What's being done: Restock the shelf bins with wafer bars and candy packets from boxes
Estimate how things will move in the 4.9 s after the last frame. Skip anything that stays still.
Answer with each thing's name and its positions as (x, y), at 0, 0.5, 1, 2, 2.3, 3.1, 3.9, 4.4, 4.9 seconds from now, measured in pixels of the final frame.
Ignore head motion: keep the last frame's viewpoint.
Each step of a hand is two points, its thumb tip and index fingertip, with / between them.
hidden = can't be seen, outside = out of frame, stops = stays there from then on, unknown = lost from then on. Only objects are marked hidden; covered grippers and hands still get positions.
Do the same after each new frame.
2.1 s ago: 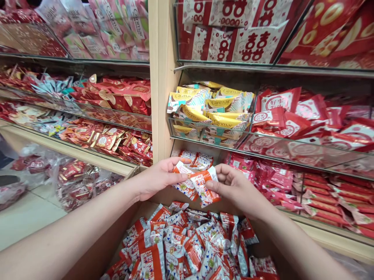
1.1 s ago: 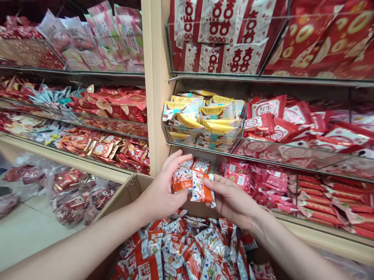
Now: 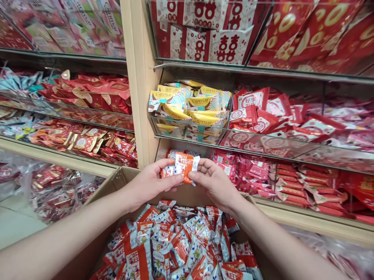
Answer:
orange and white candy packet: (169, 169) (169, 170) (166, 166) (176, 163) (175, 162) (173, 170) (182, 193) (179, 163) (169, 162)
orange and white candy packet: (186, 167) (187, 164) (179, 169) (182, 181) (188, 187) (179, 187) (189, 198) (180, 164) (170, 165)
left hand: (182, 172)/(182, 166) (182, 174)/(179, 168) (177, 175)/(176, 155) (179, 169)/(178, 157) (174, 163)/(172, 151) (170, 162)/(182, 157) (186, 214)/(187, 177) (189, 239)/(200, 220) unknown
right hand: (189, 175)/(191, 165) (188, 176)/(193, 169) (193, 176)/(183, 174) (193, 175)/(194, 175) (197, 175)/(195, 175) (190, 175)/(192, 179) (184, 211)/(181, 203) (184, 167)/(182, 164) (171, 166)/(172, 161)

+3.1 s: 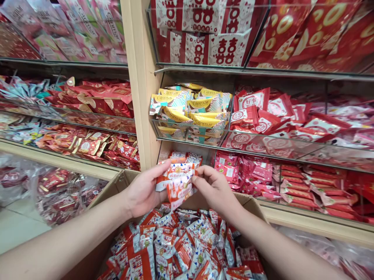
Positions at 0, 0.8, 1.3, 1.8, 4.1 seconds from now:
orange and white candy packet: (174, 173) (184, 196) (181, 165) (171, 165) (176, 162)
orange and white candy packet: (181, 189) (191, 200) (182, 166) (172, 167) (175, 165)
left hand: (172, 164)/(184, 159) (188, 217)/(189, 179) (192, 243)/(203, 222) unknown
right hand: (192, 177)/(194, 181) (187, 214)/(184, 206) (187, 169)/(184, 166) (173, 169)/(174, 163) outside

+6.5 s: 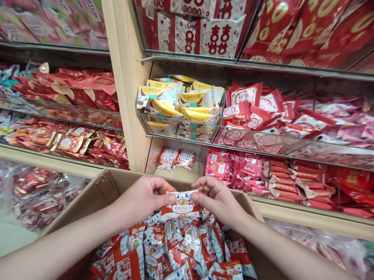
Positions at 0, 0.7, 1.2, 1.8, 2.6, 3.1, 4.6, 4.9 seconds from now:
orange and white candy packet: (181, 205) (168, 162) (166, 162) (165, 165) (165, 165) (165, 165) (165, 165) hidden
orange and white candy packet: hidden hidden hidden hidden (156, 227) (168, 199) (170, 194) (181, 169)
orange and white candy packet: hidden hidden hidden hidden (173, 208) (182, 226) (195, 224) (199, 201)
left hand: (186, 197)/(177, 196) (172, 262)/(180, 247) (152, 265)/(168, 261) outside/(160, 262) (156, 240)/(148, 242) (174, 185)/(171, 192) (177, 186)/(172, 189) (174, 191)/(172, 183)
right hand: (190, 197)/(191, 191) (169, 163)/(169, 159) (166, 165)/(168, 161) (170, 213)/(174, 216) (177, 214)/(174, 212) (170, 213)/(171, 203) (177, 195)/(182, 202) (184, 175)/(185, 179)

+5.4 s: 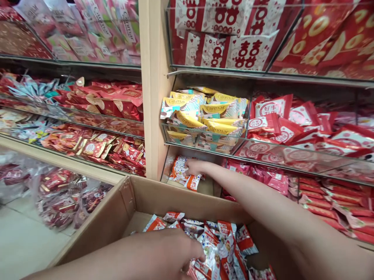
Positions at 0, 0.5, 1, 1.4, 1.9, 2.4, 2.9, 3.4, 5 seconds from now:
orange and white candy packet: hidden hidden hidden hidden (201, 190) (190, 173) (195, 182) (191, 180) (174, 176)
left hand: outside (177, 279)/(194, 277) outside/(184, 278) outside/(189, 266) (205, 190)/(192, 172) (188, 174)/(182, 170) (189, 179)/(183, 163) (184, 170)/(179, 167) (178, 222)/(190, 211)
right hand: (184, 175)/(188, 173) (180, 182)/(185, 172) (179, 183)/(185, 173) (181, 174)/(191, 172) (193, 157)/(198, 171) (202, 180)/(200, 172) (205, 178)/(202, 173) (198, 180)/(201, 182) (175, 186)/(177, 174)

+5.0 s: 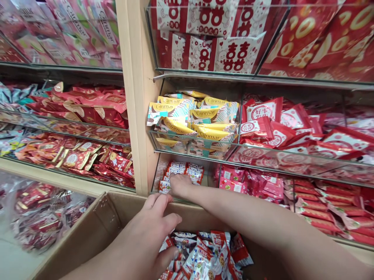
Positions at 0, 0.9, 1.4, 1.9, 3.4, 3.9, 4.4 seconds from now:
orange and white candy packet: (167, 185) (169, 185) (170, 184) (170, 185) (174, 189) stops
left hand: (169, 243)/(182, 228) (171, 249)/(185, 228) (171, 247)/(184, 226) (172, 249)/(183, 228) (175, 232)/(190, 227) outside outside
right hand: (169, 196)/(171, 182) (171, 196)/(177, 175) (173, 197)/(179, 174) (175, 196)/(179, 175) outside unknown

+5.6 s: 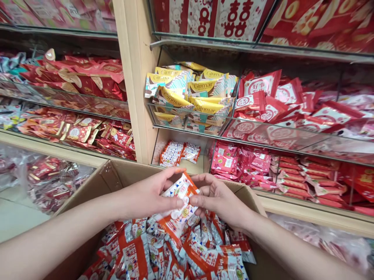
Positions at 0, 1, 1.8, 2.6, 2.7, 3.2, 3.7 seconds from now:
orange and white candy packet: (180, 196) (179, 184) (175, 189) (180, 189) (179, 191) (176, 193) (182, 210)
orange and white candy packet: (180, 218) (202, 198) (201, 231) (207, 208) (205, 214) (200, 191) (194, 210)
left hand: (186, 203)/(186, 175) (188, 178)/(186, 170) (186, 175)/(183, 176) (190, 187)/(190, 179) (195, 194)/(191, 186) (186, 198)/(186, 186) (189, 224)/(192, 199)
right hand: (190, 199)/(192, 185) (205, 177)/(206, 182) (188, 201)/(192, 209) (196, 183)/(199, 182) (193, 186)/(197, 180) (199, 188)/(196, 179) (187, 219)/(181, 208)

